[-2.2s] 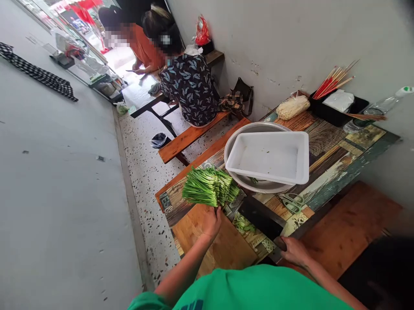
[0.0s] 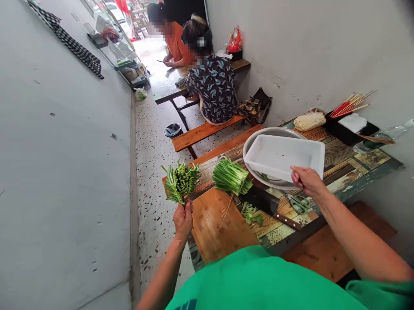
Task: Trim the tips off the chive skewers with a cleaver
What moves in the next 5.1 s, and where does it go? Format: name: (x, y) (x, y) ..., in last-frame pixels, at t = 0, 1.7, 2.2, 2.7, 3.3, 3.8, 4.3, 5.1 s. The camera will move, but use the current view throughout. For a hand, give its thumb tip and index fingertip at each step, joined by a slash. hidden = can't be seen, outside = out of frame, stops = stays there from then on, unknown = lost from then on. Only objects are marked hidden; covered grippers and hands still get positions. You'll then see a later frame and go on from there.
cleaver with wooden handle: (267, 203) (263, 202) (265, 208) (249, 229) (227, 256) (228, 258) (228, 255) (228, 251)
bunch of chive skewers: (182, 182) (202, 184) stops
chive skewer: hidden hidden hidden (204, 239) (206, 248) stops
left hand: (188, 204)/(191, 207) (202, 201)/(207, 189) (203, 199)/(210, 183) (208, 250)/(210, 223) (221, 257)/(221, 241) (220, 255)/(221, 246) stops
right hand: (286, 169)/(292, 178) (272, 215)/(274, 206) (279, 227)/(282, 211) unknown

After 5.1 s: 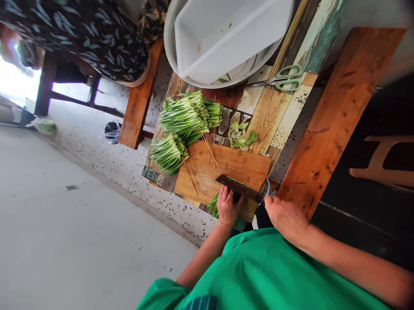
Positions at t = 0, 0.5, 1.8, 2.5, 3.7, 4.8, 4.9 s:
cleaver with wooden handle: (242, 189) (244, 178) (242, 183) (237, 205) (235, 195) (236, 183) (236, 182)
chive skewer: (220, 202) (231, 200) (230, 199) (226, 195) (224, 199) (231, 195) (231, 195)
left hand: (241, 195)/(236, 187) (244, 200)/(230, 181) (232, 221)/(212, 207) (235, 200)/(222, 186) (234, 196)/(227, 189) (245, 202)/(222, 186) (243, 205)/(218, 189)
right hand: (274, 205)/(271, 206) (267, 195)/(272, 197) (263, 202)/(271, 203) (267, 222)/(270, 226) (267, 210)/(264, 211) (253, 196)/(260, 195) (255, 196)/(262, 195)

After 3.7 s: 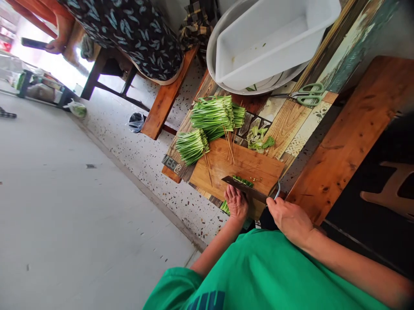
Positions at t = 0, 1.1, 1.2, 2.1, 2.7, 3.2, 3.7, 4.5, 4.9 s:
cleaver with wooden handle: (248, 190) (250, 180) (251, 179) (273, 176) (398, 183) (362, 190) (334, 195) (254, 196) (248, 186)
chive skewer: (234, 195) (242, 191) (243, 190) (239, 194) (276, 162) (293, 107) (283, 115) stops
chive skewer: hidden hidden hidden hidden hidden hidden hidden (187, 144) (180, 191)
left hand: (243, 194)/(238, 187) (254, 201)/(235, 181) (252, 203)/(231, 184) (236, 215)/(225, 189) (274, 186)/(259, 151) (291, 126)/(281, 102) (206, 157)/(200, 157) (184, 158)/(188, 165) (179, 221)/(186, 225)
right hand: (276, 208)/(273, 209) (265, 193)/(271, 195) (267, 193)/(273, 195) (289, 195)/(293, 189) (399, 215)/(399, 213) unknown

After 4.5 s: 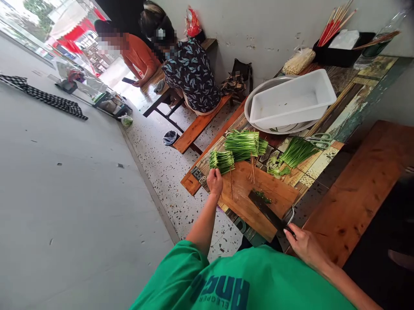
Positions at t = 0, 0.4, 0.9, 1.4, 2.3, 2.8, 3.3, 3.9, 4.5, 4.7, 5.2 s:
cleaver with wooden handle: (269, 213) (264, 204) (270, 192) (269, 194) (265, 202) (265, 205) (265, 205) (263, 204) (263, 195) (267, 194) (278, 188)
chive skewer: (221, 159) (212, 194) (223, 206) (235, 199) (251, 207) (246, 211) (246, 211) (245, 212) (254, 202) (255, 198) (256, 202)
left hand: (216, 170)/(218, 175) (208, 217)/(210, 224) (231, 223)/(236, 228) (253, 215)/(252, 206) (261, 209)/(254, 196) (262, 210)/(254, 200) (259, 210)/(254, 202) (262, 210)/(255, 202) (263, 206)/(254, 194) (264, 202)/(254, 189) (263, 207)/(251, 187)
right hand: (285, 229)/(287, 236) (280, 214)/(284, 219) (283, 204)/(288, 209) (282, 206)/(287, 211) (284, 218)/(286, 222) (288, 226)/(284, 224) (286, 226)/(284, 225) (285, 222)/(283, 223) (279, 208)/(282, 212) (282, 207)/(287, 213) (293, 205)/(298, 211)

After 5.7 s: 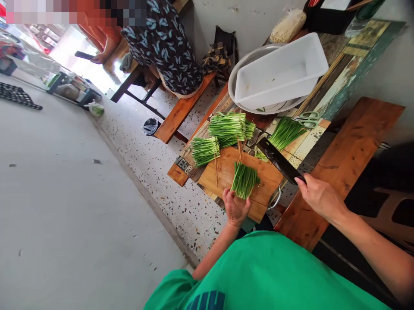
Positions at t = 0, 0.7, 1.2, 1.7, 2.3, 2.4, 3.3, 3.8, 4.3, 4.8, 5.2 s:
cleaver with wooden handle: (281, 161) (269, 177) (261, 182) (253, 191) (254, 188) (254, 187) (255, 184) (268, 171) (262, 169) (269, 171) (260, 164)
chive skewer: (244, 180) (245, 181) (246, 193) (241, 196) (240, 196) (240, 197) (242, 195) (243, 190) (239, 191) stops
left hand: (246, 198)/(235, 191) (251, 192)/(232, 175) (250, 208)/(234, 188) (252, 195)/(241, 185) (250, 194)/(245, 186) (250, 194)/(244, 186) (252, 195)/(244, 182) (247, 193)/(237, 178) (242, 186)/(231, 171) (240, 185)/(230, 170) (240, 184)/(232, 168)
right hand: (295, 180)/(302, 187) (285, 193)/(291, 200) (279, 198)/(285, 204) (277, 205)/(278, 207) (275, 201)/(275, 204) (274, 201)/(275, 203) (270, 197)/(274, 201) (280, 193)/(284, 183) (268, 193)/(271, 180) (271, 195)/(272, 183) (257, 190)/(260, 182)

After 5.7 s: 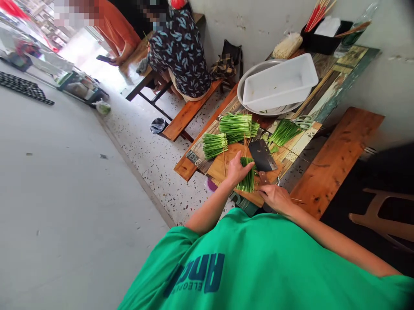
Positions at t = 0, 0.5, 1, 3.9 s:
chive skewer: (246, 175) (247, 183) (247, 191) (326, 120)
left hand: (252, 163)/(241, 150) (245, 177)/(244, 172) (249, 189)/(246, 189) unknown
right hand: (258, 191)/(256, 193) (261, 194)/(257, 194) (260, 199)/(256, 199) (336, 131)/(331, 132)

